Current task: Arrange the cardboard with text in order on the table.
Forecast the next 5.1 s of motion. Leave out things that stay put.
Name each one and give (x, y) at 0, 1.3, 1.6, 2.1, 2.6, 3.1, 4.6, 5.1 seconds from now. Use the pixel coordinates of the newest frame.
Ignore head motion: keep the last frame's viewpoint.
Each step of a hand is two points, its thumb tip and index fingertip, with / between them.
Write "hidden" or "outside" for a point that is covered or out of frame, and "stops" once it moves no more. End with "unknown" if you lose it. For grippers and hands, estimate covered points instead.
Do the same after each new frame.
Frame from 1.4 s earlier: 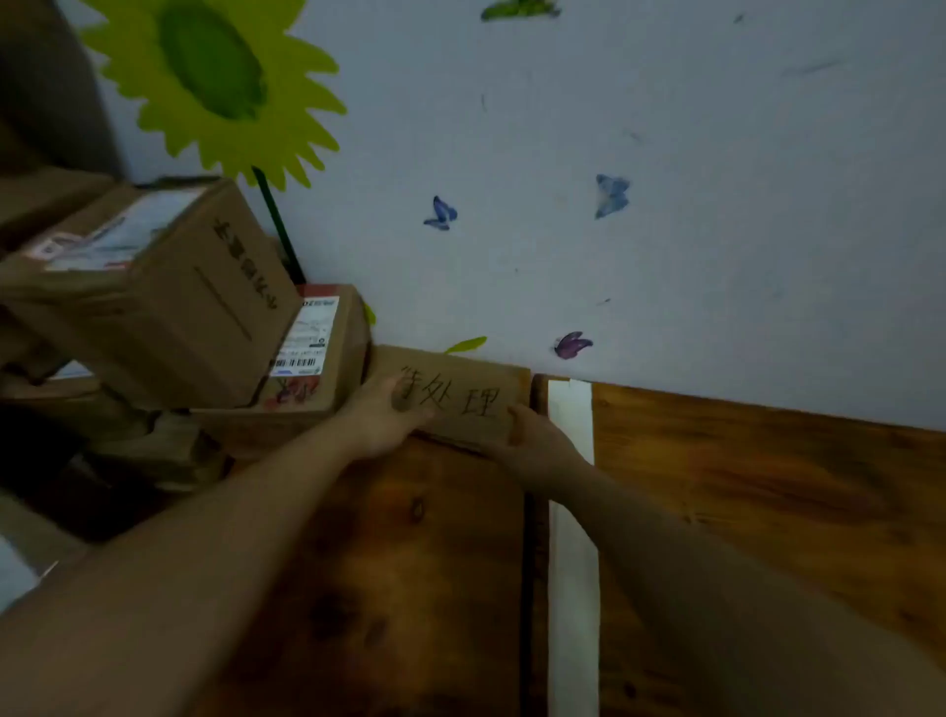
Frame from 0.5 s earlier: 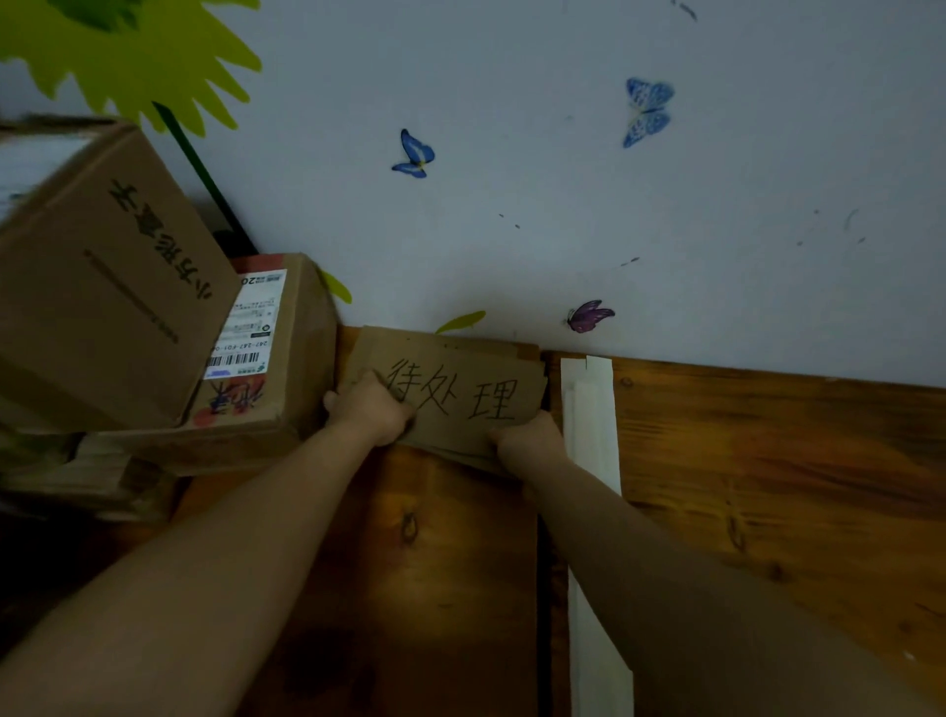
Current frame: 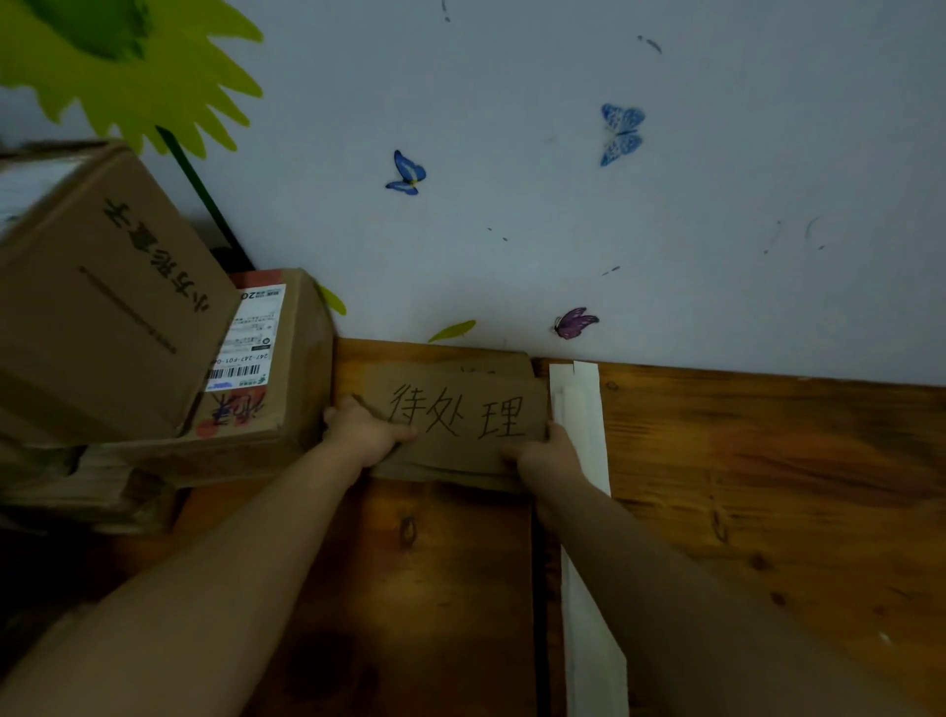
cardboard sign reading 待处理: (454, 417) (510, 366) (640, 405) (750, 413) (860, 363) (737, 426) hidden (764, 449)
cardboard sign reading 处理中: hidden hidden hidden (450, 336) (478, 333) (515, 375) (791, 425) (884, 408)
left hand: (418, 427)/(362, 402) (406, 376)/(420, 359) (494, 422)/(511, 401) (514, 437)/(540, 414) (422, 392)/(420, 359) (491, 420)/(477, 396) (899, 553)/(898, 509) (818, 460)/(762, 425)
right hand: (503, 455)/(521, 424) (597, 391)/(617, 362) (766, 430)/(775, 386) (885, 450)/(852, 447) outside (832, 454)/(810, 440) outside outside

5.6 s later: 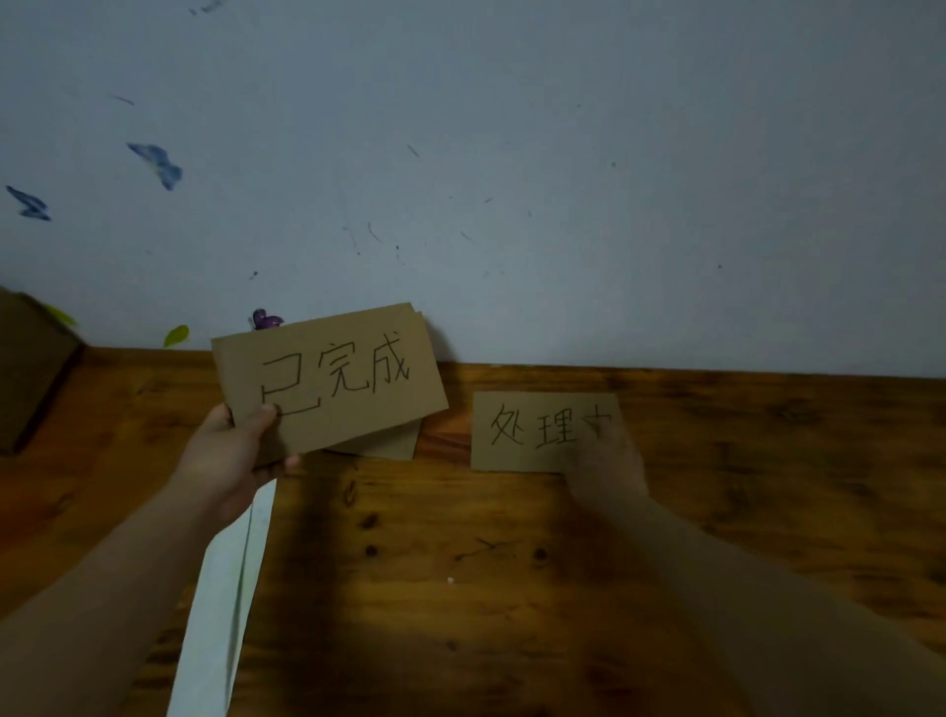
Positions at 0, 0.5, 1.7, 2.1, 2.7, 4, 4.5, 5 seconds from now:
cardboard sign reading 已完成: (333, 381) (302, 361) (452, 385) (680, 361) (750, 419) stops
cardboard sign reading 异常: hidden hidden (298, 367) (572, 362) (584, 362) (879, 344) outside outside
left hand: (271, 406)/(268, 386) (235, 384)/(234, 366) (308, 387)/(333, 377) (533, 379)/(543, 375) (524, 385)/(521, 379) (780, 364)/(772, 373) (893, 442)/(886, 448) (880, 487)/(872, 491)
right hand: (568, 454)/(576, 426) (485, 446)/(491, 412) (535, 386)/(555, 375) (812, 362)/(795, 360) (843, 422)/(837, 400) outside outside outside

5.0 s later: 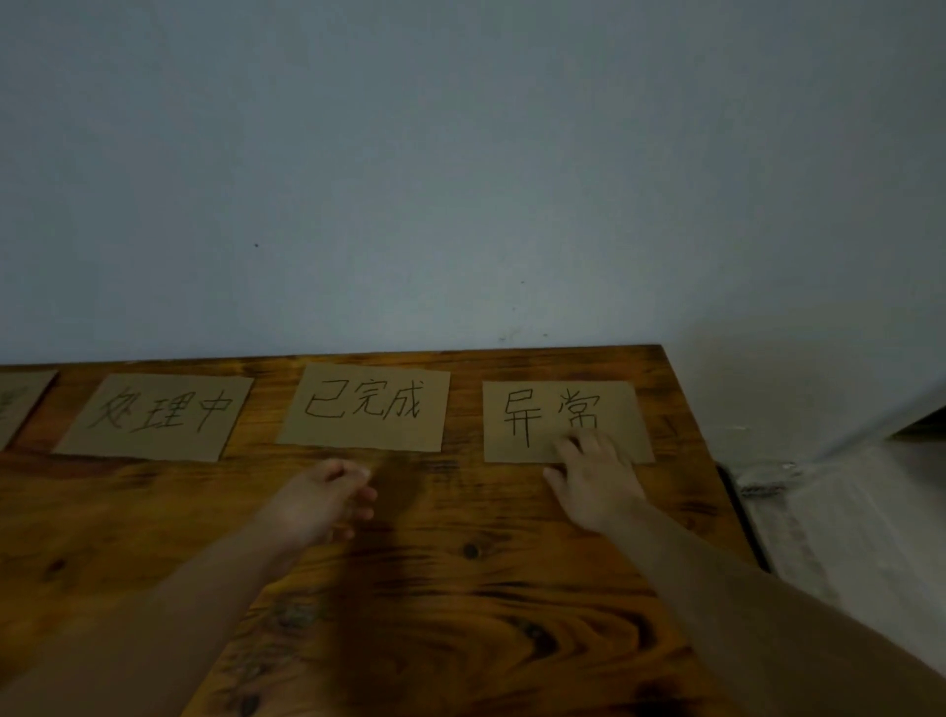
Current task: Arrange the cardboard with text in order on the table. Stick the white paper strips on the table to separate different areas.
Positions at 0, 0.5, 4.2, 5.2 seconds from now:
cardboard sign reading 异常: (566, 421) (553, 406) hidden (384, 449)
left hand: (362, 469)/(374, 473) (252, 489)/(267, 497) outside outside
right hand: (545, 462)/(552, 439) (472, 437)/(485, 400) outside outside

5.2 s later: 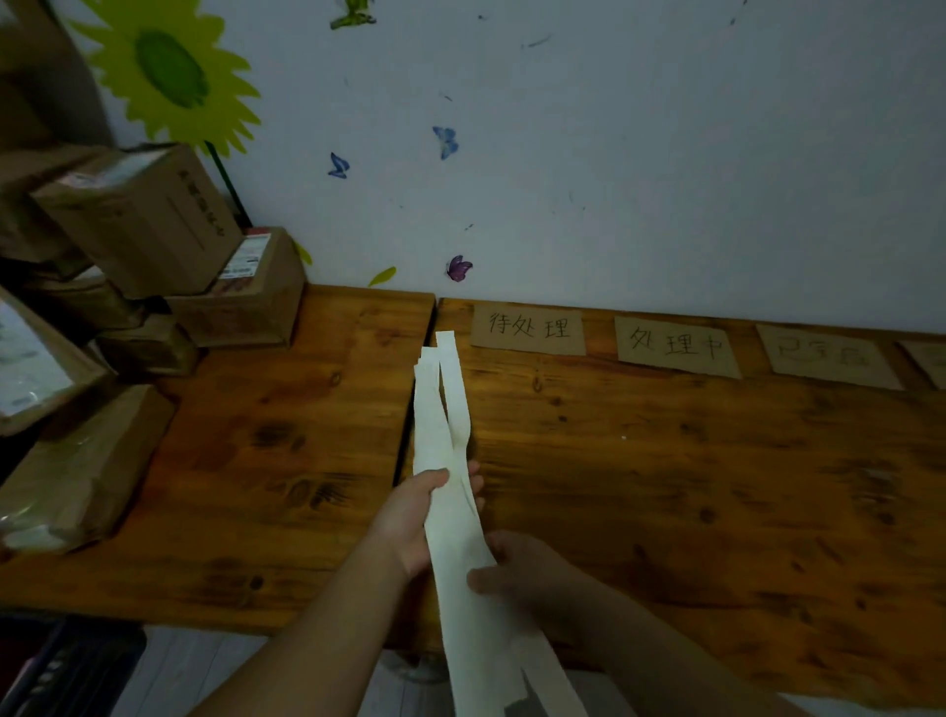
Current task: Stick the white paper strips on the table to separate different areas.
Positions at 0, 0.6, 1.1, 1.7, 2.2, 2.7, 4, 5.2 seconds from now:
white paper strip: (476, 532) (499, 523) (543, 549) (521, 566) (653, 473) (644, 427) (623, 473) (623, 473)
white paper strip: (451, 532) (455, 512) (354, 474) (342, 442) (342, 442) (342, 442) (342, 442) (331, 495)
white paper strip: hidden hidden (380, 390) (390, 431) stops
white paper strip: hidden hidden (346, 473) (343, 451) stops
left hand: (453, 472)/(469, 469) (440, 388)/(426, 376) (378, 431)/(364, 420) (456, 420)/(462, 469) (633, 342)/(639, 345) (629, 352)/(618, 330) (519, 395)/(500, 366) (341, 498)/(313, 480)
right hand: (458, 568)/(460, 547) (479, 472)/(481, 471) (512, 458)/(518, 433) (485, 491)/(486, 473) (652, 531)/(646, 508) (671, 501)/(680, 466) (569, 468)/(564, 433) (404, 557)/(423, 525)

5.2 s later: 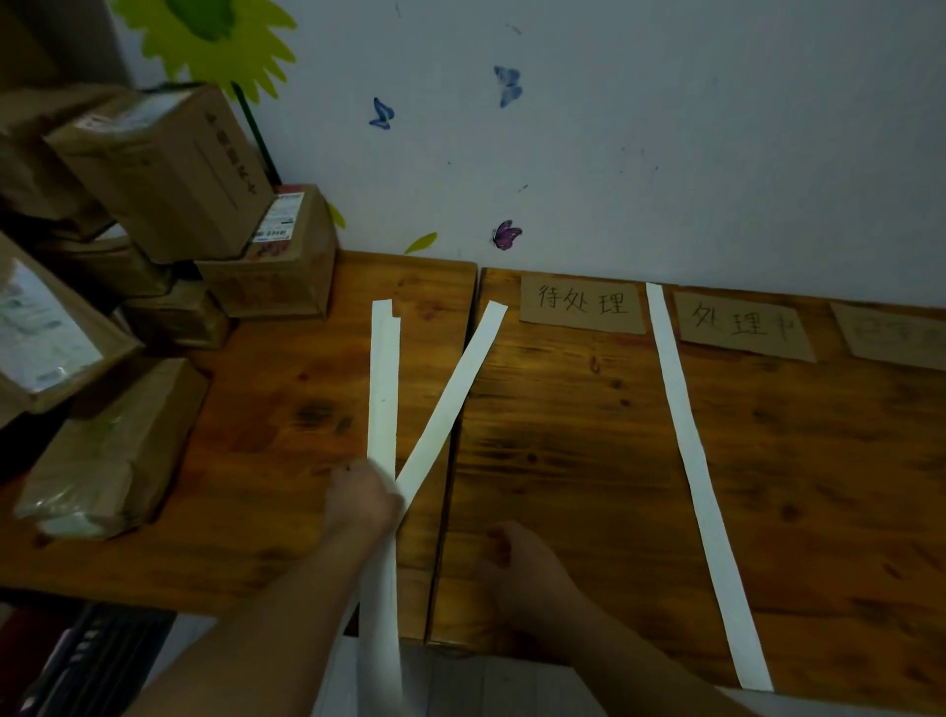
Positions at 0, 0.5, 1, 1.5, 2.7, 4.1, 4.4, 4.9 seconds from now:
white paper strip: (381, 480) (394, 512) (380, 517) (421, 497) (410, 535) (720, 496) outside (926, 436)
left hand: (395, 485)/(363, 465) (370, 455)/(362, 457) (360, 431)/(358, 425) (366, 396)/(370, 391) (427, 421)/(437, 435) (719, 329)/(710, 312) outside (934, 340)/(922, 312)
right hand: (474, 554)/(488, 518) (475, 550)/(487, 516) (423, 548)/(436, 505) (419, 481)/(422, 467) (444, 418)/(450, 418) (761, 559)/(738, 528) outside outside

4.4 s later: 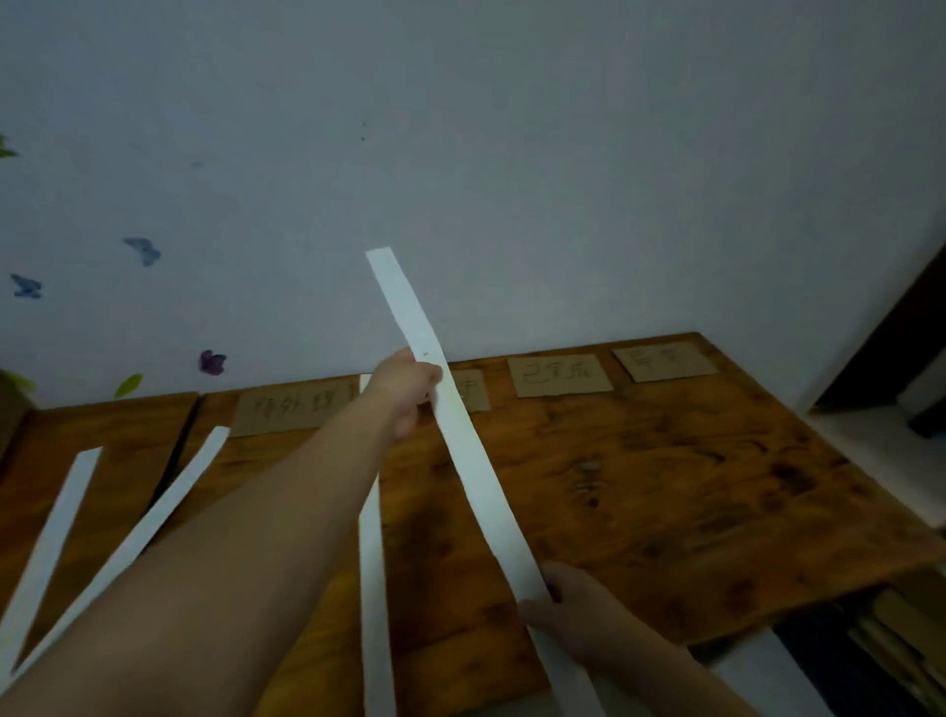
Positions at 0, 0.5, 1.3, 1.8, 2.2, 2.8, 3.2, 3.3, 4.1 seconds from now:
cardboard sign reading 处理中: (455, 392) (455, 392) (455, 392) (431, 391) stops
white paper strip: (480, 488) (528, 454) (528, 472) (533, 457) stops
white paper strip: (126, 554) (126, 554) (126, 554) (126, 554) (126, 554) (126, 554) (126, 554) (60, 608) (42, 590)
left hand: (437, 375)/(437, 357) (503, 382)/(502, 362) (516, 415)/(508, 396) (493, 400)/(477, 379) (487, 397)/(470, 376) (322, 473)/(287, 460) (84, 623)/(82, 619) (65, 642)/(80, 627) (39, 597)/(53, 584)
right hand: (507, 590)/(500, 572) (579, 529)/(576, 512) (570, 472)/(635, 464) (569, 532)/(557, 532) (563, 519)/(550, 516) (428, 470)/(419, 434) (215, 607)/(228, 558) (174, 640)/(190, 591) (128, 689)/(155, 641)

